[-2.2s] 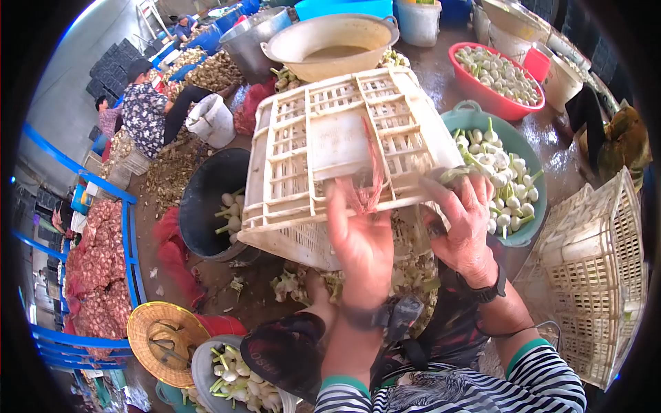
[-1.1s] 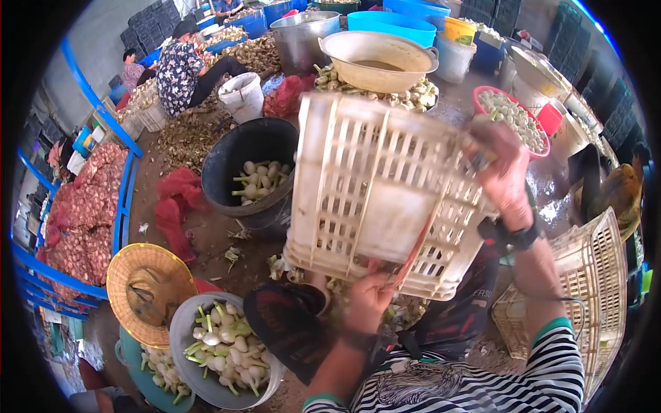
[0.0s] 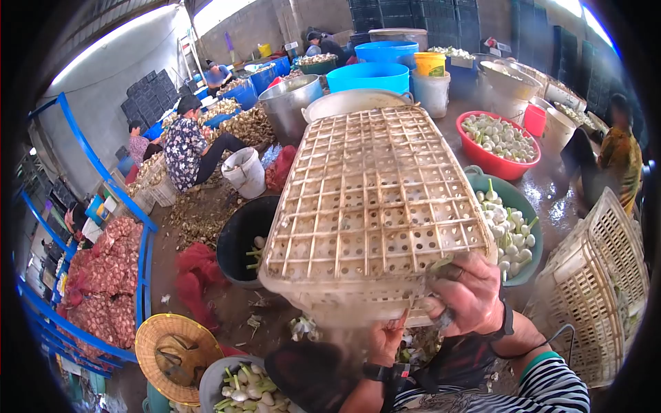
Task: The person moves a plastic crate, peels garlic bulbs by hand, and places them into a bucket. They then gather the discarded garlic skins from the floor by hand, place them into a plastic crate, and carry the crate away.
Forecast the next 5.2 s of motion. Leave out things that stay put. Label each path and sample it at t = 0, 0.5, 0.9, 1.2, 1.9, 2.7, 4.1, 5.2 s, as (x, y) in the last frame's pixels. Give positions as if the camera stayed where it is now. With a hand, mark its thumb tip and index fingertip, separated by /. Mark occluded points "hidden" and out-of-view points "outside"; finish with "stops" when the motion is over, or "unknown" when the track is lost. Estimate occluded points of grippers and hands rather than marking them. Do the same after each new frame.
cream plastic crate: (374, 212) (400, 237) (414, 235) (425, 225) (200, 245) outside outside hidden
left hand: (390, 318)/(388, 308) (387, 320)/(388, 311) (400, 313)/(397, 313) (390, 309)/(390, 307) outside outside unknown
right hand: (431, 304)/(438, 281) (527, 246)/(518, 256) (545, 253)/(531, 261) (532, 246)/(532, 240) (488, 169)/(470, 162) (230, 347)/(210, 351) (236, 344)/(225, 346) (292, 406)/(289, 404)

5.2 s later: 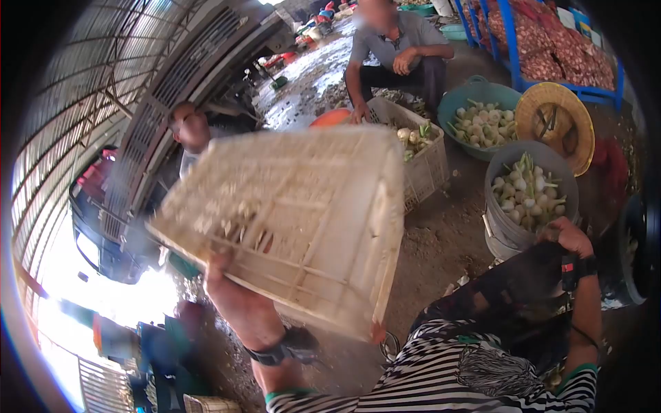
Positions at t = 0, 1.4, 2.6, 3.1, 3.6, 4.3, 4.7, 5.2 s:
cream plastic crate: (294, 222) (293, 285) (293, 285) (293, 285) hidden hidden hidden hidden
small peeling knife: hidden hidden hidden hidden hidden hidden (577, 325) (569, 345)
left hand: (223, 251)/(224, 220) (321, 199)/(321, 198) (572, 325)/(577, 317) (575, 315)/(565, 319) (544, 354)/(548, 352) (555, 344)/(568, 316) (567, 331)/(577, 309) (566, 330)/(569, 331)
right hand: (547, 235)/(546, 233) (553, 220)/(551, 221) (581, 341)/(581, 326) (593, 345)/(599, 325) (585, 363)/(590, 363) (587, 332)/(588, 329) (583, 316)/(578, 319) (570, 342)/(579, 334)

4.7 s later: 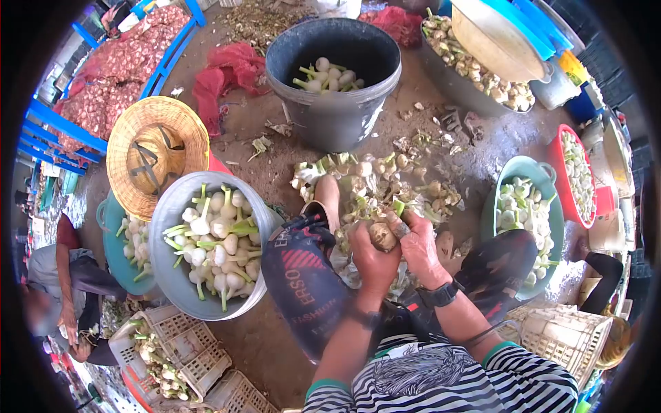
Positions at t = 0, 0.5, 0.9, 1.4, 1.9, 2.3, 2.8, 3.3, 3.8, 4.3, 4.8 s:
garlic bulb: (381, 236) (395, 246) (406, 236) (397, 237) (401, 244) (414, 255) (396, 255) (396, 246) (395, 256) (393, 267) (394, 274)
garlic bulb: hidden hidden hidden hidden hidden hidden hidden hidden (381, 223) (385, 237) (400, 242)
small peeling knife: (398, 226) (423, 248) (440, 241) (435, 242) hidden hidden hidden hidden (400, 210) (417, 232) (427, 238)
left hand: (398, 234)/(373, 220) (402, 259)/(402, 239) (392, 240)/(402, 229) (397, 249)/(386, 214) (395, 252)/(398, 220) (417, 272)/(395, 216) (396, 246)/(393, 225) (395, 232)/(387, 216) (400, 231)/(371, 210) (409, 248)/(388, 222) (389, 241)/(403, 226)
right hand: (390, 217)/(389, 217) (420, 245)/(414, 229) (432, 234)/(427, 221) (427, 242)/(423, 226) (423, 251)/(419, 230) (423, 226)/(423, 223) (455, 184)/(454, 181) (426, 187)/(425, 185) (391, 203)/(386, 199) (407, 229)/(403, 220) (416, 235)/(410, 230)

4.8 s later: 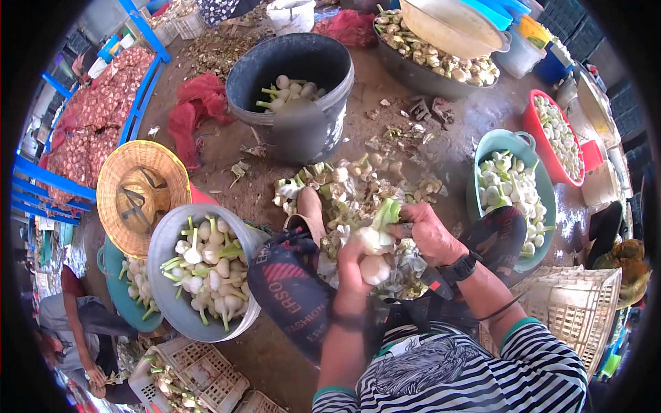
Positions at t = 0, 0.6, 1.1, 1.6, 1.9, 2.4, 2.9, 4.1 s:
garlic bulb: (374, 269) (376, 269) (375, 270) (377, 271) (387, 283) (383, 270) (379, 259) (383, 249)
garlic bulb: (374, 239) (374, 233) (370, 231) (375, 238) (400, 252) (389, 238) (370, 226) hidden
left hand: (361, 239)/(376, 222) (373, 245)/(374, 224) (368, 246)/(363, 220) (368, 237)/(372, 217) (401, 265)/(389, 221) (398, 248)/(360, 209) (372, 237)/(357, 217) (381, 228)/(372, 218)
right hand: (388, 229)/(382, 225) (400, 221)/(389, 219) (403, 221)/(394, 210) (401, 244)/(393, 229) (408, 205)/(400, 193) (399, 239)/(391, 222) (415, 249)/(408, 242) (425, 168)/(421, 163)

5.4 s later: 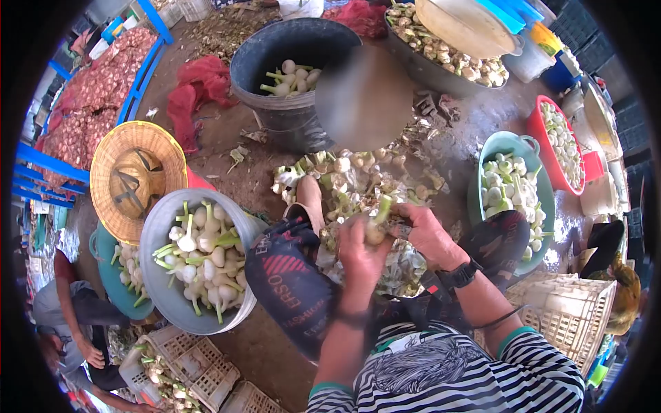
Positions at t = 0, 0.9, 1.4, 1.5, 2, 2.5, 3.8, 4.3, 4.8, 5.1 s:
garlic bulb: hidden (381, 263) (382, 266) (383, 259) (382, 266) (383, 272) (391, 274) (375, 249) (370, 103) hidden
garlic bulb: (374, 230) (387, 232) (386, 237) (386, 228) (379, 231) (385, 237) (394, 241) (360, 224) (362, 73) hidden
small peeling knife: (399, 228) (414, 227) (424, 224) (417, 225) (401, 226) hidden hidden (397, 237) hidden hidden
left hand: (389, 234)/(366, 214) (379, 237)/(381, 217) (378, 237)/(386, 221) (380, 229)/(382, 213) (385, 242)/(374, 212) (382, 240)/(385, 216) (404, 248)/(370, 208) (337, 225)/(359, 213) (345, 220)/(352, 213) (354, 219)/(366, 227)
right hand: (390, 228)/(384, 210) (407, 229)/(396, 209) (412, 220)/(404, 210) (406, 222)/(398, 213) (395, 229)/(393, 219) (407, 240)/(403, 229) (399, 211)/(387, 205) (390, 232)/(376, 216) (369, 97)/(366, 91) (398, 102)/(398, 103)

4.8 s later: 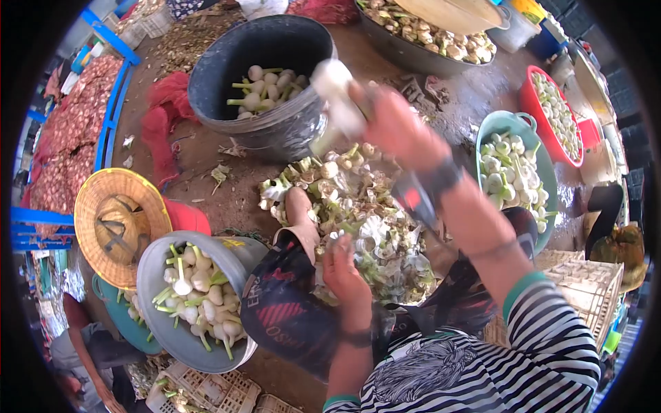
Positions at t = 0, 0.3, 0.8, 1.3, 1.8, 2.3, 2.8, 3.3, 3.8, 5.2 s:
garlic bulb: hidden hidden (418, 187) (356, 243) (373, 259) (374, 253) (378, 258) (370, 248) (374, 262) (358, 261)
small peeling knife: hidden hidden hidden (394, 242) (393, 257) (406, 244) (405, 254) (403, 242) (406, 260) (427, 234)
left hand: (337, 249)/(343, 238) (347, 244)/(361, 250) (360, 240)/(367, 241) (373, 245)/(352, 227) (393, 261)/(369, 238) (389, 255)/(363, 234) (395, 265)/(375, 236) (369, 254)/(363, 236) (352, 246)/(382, 251) (329, 250)/(352, 223)
right hand: (345, 110)/(341, 101) (381, 101)/(381, 100) (415, 185)/(420, 179) (385, 242)/(377, 215) (382, 254)/(376, 233) (403, 240)/(388, 222) (398, 254)/(387, 234) (392, 239)/(386, 217) (394, 263)/(387, 251) (424, 253)/(426, 235)

